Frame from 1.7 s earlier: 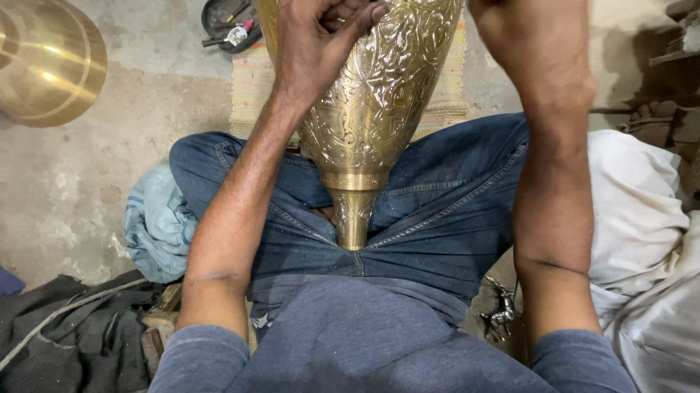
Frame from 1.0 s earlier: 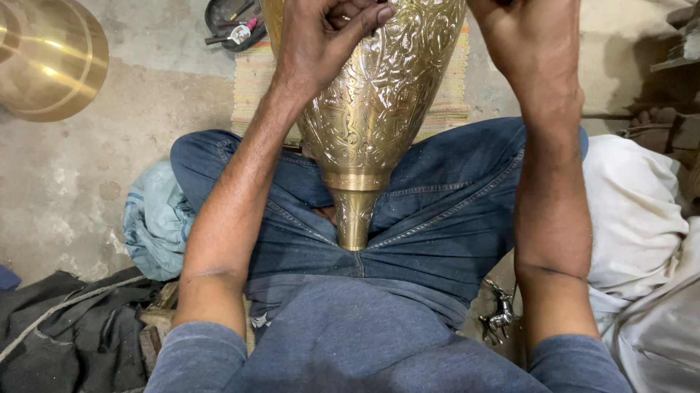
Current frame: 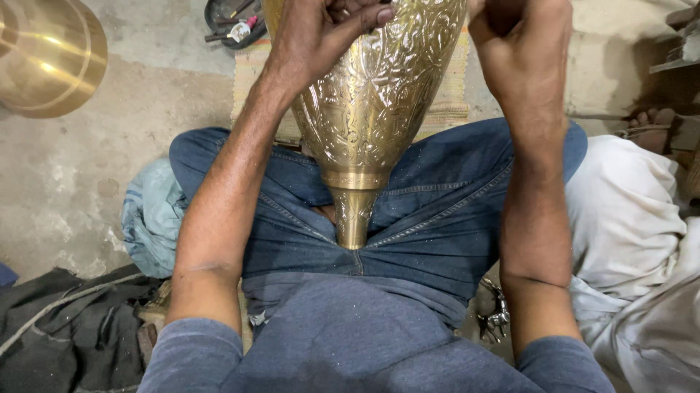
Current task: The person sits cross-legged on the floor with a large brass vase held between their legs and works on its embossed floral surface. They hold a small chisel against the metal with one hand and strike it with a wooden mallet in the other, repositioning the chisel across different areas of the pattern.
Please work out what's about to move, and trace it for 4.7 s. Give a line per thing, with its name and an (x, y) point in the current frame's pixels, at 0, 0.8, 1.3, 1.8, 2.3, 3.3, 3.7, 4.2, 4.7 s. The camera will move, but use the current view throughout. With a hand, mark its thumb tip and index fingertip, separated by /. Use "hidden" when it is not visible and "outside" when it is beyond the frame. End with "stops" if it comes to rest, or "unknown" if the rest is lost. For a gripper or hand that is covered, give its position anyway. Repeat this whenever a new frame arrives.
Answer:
small dark metal chisel: (382, 8) outside outside outside outside outside outside outside outside
wooden mallet: (503, 13) (475, 9) outside outside outside outside outside stops
left hand: (389, 15)/(378, 8) (390, 9)/outside outside outside outside (396, 1)/outside (396, 6)/outside (393, 13)/outside (387, 7)/outside
right hand: (485, 8)/(499, 10) (486, 33)/outside outside outside outside outside outside (482, 12)/outside outside

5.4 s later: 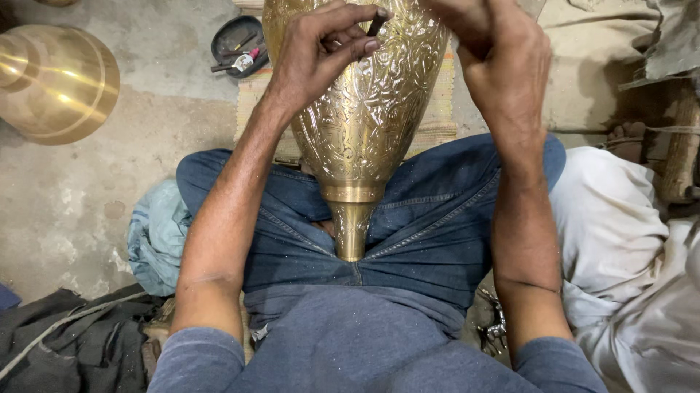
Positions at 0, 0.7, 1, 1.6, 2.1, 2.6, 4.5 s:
wooden mallet: (468, 19) (490, 3) (476, 3) (461, 15) (458, 17) (457, 21) hidden
left hand: (378, 44)/(383, 9) (381, 26)/outside (379, 29)/outside stops
right hand: (469, 38)/(482, 13) (494, 8)/outside (480, 7)/outside (474, 24)/(470, 10) (477, 24)/(470, 22) (477, 28)/(474, 26) unknown

